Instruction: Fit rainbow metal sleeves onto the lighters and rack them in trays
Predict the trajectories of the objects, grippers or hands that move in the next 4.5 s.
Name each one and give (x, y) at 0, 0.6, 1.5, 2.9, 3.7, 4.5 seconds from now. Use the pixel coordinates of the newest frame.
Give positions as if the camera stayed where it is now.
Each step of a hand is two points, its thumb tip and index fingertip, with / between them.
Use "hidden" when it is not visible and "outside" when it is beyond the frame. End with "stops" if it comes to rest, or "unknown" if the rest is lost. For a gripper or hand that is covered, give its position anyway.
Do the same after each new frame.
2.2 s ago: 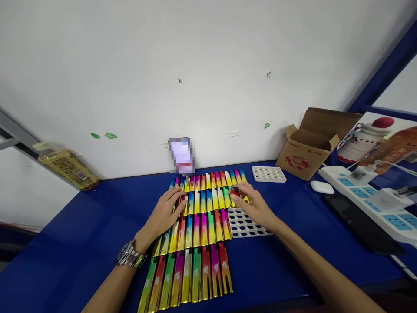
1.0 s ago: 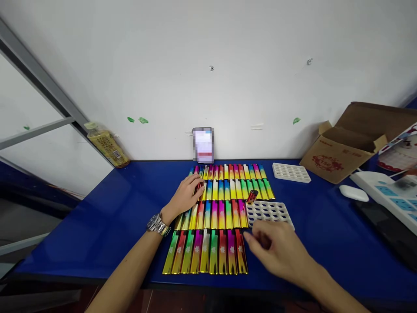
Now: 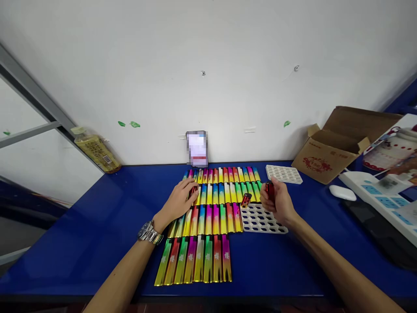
red-gold gradient lighter: (270, 192) (271, 195) (269, 195) (255, 201) stops
magenta-gold gradient lighter: (226, 259) (226, 259) (226, 259) (226, 259) (241, 238) (271, 204)
right hand: (266, 179)/(267, 194) (266, 183)/(268, 201) (266, 187)/(268, 201) (270, 201)/(268, 203) (243, 242)/(240, 244) (272, 184)/(267, 209)

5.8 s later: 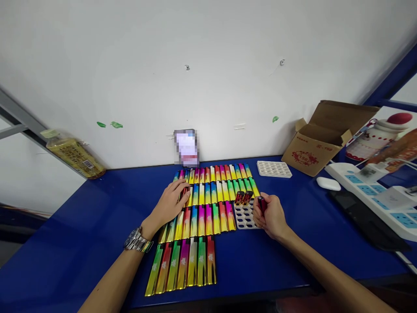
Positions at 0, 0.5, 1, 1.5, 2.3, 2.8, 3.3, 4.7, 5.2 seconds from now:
magenta-gold gradient lighter: (262, 205) (269, 203) (263, 193) (261, 196) (255, 197) stops
red-gold gradient lighter: (211, 261) (211, 261) (211, 261) (211, 261) (211, 261) (210, 261) (225, 253) (241, 210) (241, 209)
right hand: (258, 194)/(261, 214) (271, 187)/(262, 204) (263, 190)/(258, 187) (263, 187)/(262, 186) (254, 196)/(257, 188) (213, 262)/(210, 257) (232, 261)/(216, 240) (239, 199)/(240, 221) (239, 195)/(240, 221)

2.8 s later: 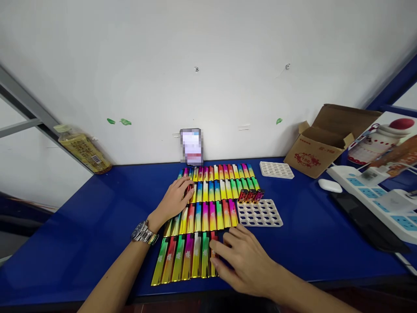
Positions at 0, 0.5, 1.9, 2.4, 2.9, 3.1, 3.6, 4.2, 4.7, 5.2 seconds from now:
red-gold gradient lighter: (214, 254) (228, 248) (245, 207) (244, 206) (284, 207) (279, 197) (269, 195) (266, 196) stops
green-gold gradient lighter: (205, 256) (205, 256) (205, 256) (205, 256) (205, 256) (205, 256) (205, 256) (205, 256) (205, 252) (224, 248)
right hand: (217, 255)/(214, 250) (235, 256)/(219, 236) (242, 196)/(244, 217) (242, 193)/(243, 217) (282, 206)/(274, 202) (275, 199)/(272, 196) (265, 198)/(264, 197) (266, 199)/(272, 194) (206, 270)/(199, 255) (228, 256)/(214, 234)

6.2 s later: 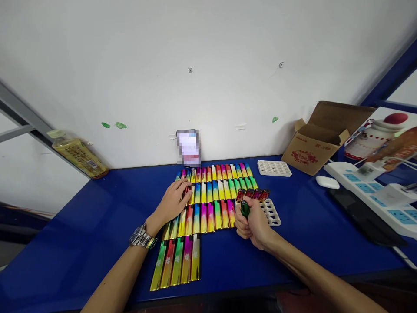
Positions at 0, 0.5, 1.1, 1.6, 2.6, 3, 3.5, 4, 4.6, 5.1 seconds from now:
green-gold gradient lighter: (245, 209) (244, 209) (244, 213) (272, 210) (275, 195) stops
silver-gold gradient lighter: (195, 258) (195, 258) (195, 258) (195, 258) (195, 258) (195, 258) (195, 258) (215, 251) (233, 211) (237, 210)
right hand: (241, 195)/(246, 220) (240, 197)/(245, 221) (238, 197)/(244, 226) (277, 203)/(265, 209) (278, 196)/(271, 195) (276, 196)/(273, 198) (204, 274)/(197, 262) (223, 261)/(210, 251) (231, 198)/(228, 218) (234, 198)/(237, 224)

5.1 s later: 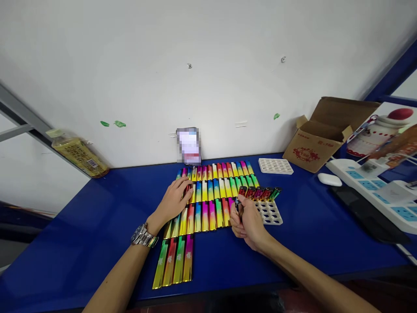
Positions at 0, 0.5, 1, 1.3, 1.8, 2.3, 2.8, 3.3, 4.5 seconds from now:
silver-gold gradient lighter: (238, 208) (240, 210) (239, 209) (247, 207) (254, 200) (246, 197) (242, 197) stops
magenta-gold gradient lighter: (188, 259) (188, 259) (188, 259) (188, 259) (188, 259) (188, 259) (188, 259) (188, 258) (231, 216)
right hand: (235, 196)/(239, 222) (236, 199)/(239, 222) (235, 194)/(236, 221) (247, 203)/(239, 205) (248, 201)/(248, 197) (247, 201)/(242, 192) (219, 248)/(217, 245) (189, 279)/(188, 260) (226, 200)/(225, 224)

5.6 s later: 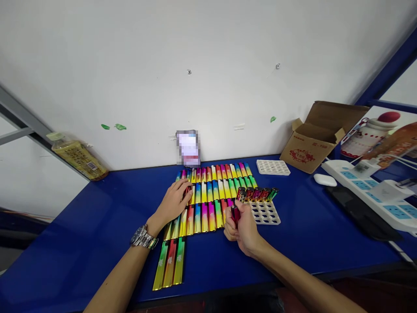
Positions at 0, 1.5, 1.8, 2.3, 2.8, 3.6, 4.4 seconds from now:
magenta-gold gradient lighter: (236, 215) (258, 201) (253, 198) stops
green-gold gradient lighter: (179, 262) (179, 262) (179, 262) (179, 262) (179, 261) (208, 262) (231, 206)
right hand: (233, 198)/(234, 224) (258, 202)/(254, 199) (256, 200)/(252, 196) (250, 200)/(256, 193) (174, 292)/(180, 267) (218, 271)/(212, 263) (227, 190)/(231, 217)

